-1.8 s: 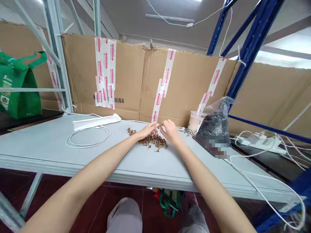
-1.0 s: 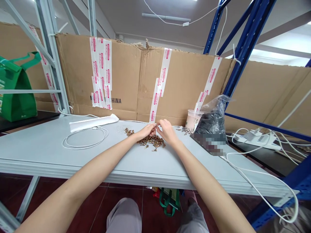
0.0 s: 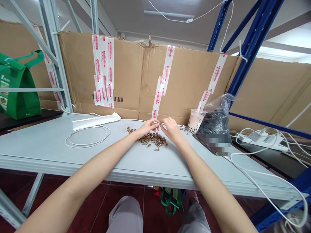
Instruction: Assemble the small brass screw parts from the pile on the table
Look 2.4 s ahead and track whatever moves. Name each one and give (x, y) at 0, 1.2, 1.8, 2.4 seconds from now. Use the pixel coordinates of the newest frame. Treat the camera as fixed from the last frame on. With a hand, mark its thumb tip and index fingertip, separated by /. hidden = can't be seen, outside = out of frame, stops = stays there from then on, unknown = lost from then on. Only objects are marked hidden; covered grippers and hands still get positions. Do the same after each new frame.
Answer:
left hand: (160, 124)/(160, 125) (158, 125)/(153, 128) (157, 123)/(152, 127) (160, 125)/(155, 129)

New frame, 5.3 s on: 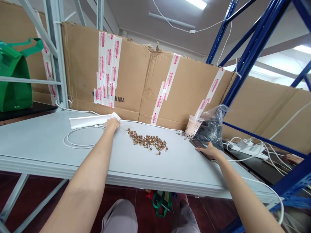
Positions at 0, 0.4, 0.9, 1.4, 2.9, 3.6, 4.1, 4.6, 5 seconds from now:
right hand: (196, 147)/(207, 143) (196, 147)/(206, 144) (197, 147)/(204, 144) (188, 137)/(186, 138) (172, 132)/(170, 132) (172, 133)/(169, 133) (170, 133)/(166, 134) (173, 132)/(170, 132) (171, 135)/(169, 134)

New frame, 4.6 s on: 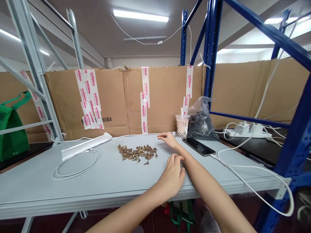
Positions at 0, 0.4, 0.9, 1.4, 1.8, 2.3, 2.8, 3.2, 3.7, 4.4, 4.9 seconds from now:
left hand: (186, 173)/(190, 162) (208, 183)/(203, 166) (217, 193)/(217, 184) (207, 182)/(201, 168) (201, 176)/(198, 161) (196, 173)/(196, 159) (196, 170)/(195, 156) (198, 172)/(196, 156) (163, 143)/(165, 141) (146, 145)/(148, 143) (148, 145)/(148, 144)
right hand: (159, 138)/(158, 138) (159, 141)/(158, 140) (159, 141)/(158, 140) (160, 143)/(158, 142) (159, 146)/(158, 145) (161, 146)/(159, 145) (161, 145)/(160, 145) (162, 145)/(160, 145) (158, 141)/(158, 140) (149, 144)/(149, 141) (149, 144)/(149, 140)

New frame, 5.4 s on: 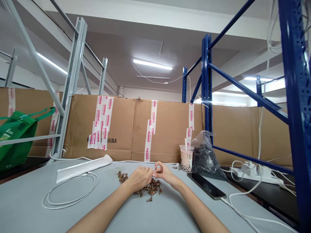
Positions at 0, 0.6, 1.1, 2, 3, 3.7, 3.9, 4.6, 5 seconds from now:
left hand: (151, 176)/(150, 175) (149, 175)/(152, 174) (149, 176)/(150, 174) (150, 176)/(151, 174) (151, 171)/(149, 172) (134, 159)/(134, 159) (120, 162)/(119, 162) (104, 173)/(102, 168) (105, 169)/(103, 167)
right hand: (154, 176)/(157, 168) (156, 174)/(158, 169) (155, 174)/(157, 169) (156, 174)/(157, 170) (154, 171)/(157, 165) (160, 171)/(160, 168) (160, 177)/(159, 176) (161, 184)/(158, 180) (161, 180)/(159, 177)

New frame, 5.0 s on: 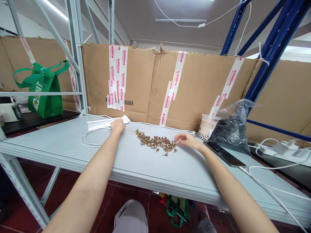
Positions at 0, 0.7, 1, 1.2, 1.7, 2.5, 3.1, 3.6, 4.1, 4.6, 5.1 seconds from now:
left hand: (124, 126)/(123, 124) (134, 121)/(134, 122) (137, 122)/(139, 121) (137, 122)/(142, 121) (143, 124)/(148, 124) (167, 137)/(168, 133) (167, 132)/(166, 132) stops
right hand: (177, 142)/(175, 139) (197, 137)/(195, 138) (194, 137)/(193, 138) (192, 140)/(190, 140) (180, 137)/(179, 137) (169, 136)/(168, 133) (168, 131)/(167, 135) (168, 132)/(169, 135) (169, 132)/(170, 135) (169, 132)/(169, 135) (168, 130)/(166, 131)

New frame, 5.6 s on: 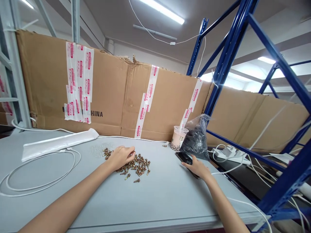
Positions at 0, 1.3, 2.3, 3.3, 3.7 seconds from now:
right hand: (184, 161)/(192, 154) (185, 152)/(183, 149) (191, 156)/(193, 156) (183, 161)/(191, 157) (167, 152)/(170, 146)

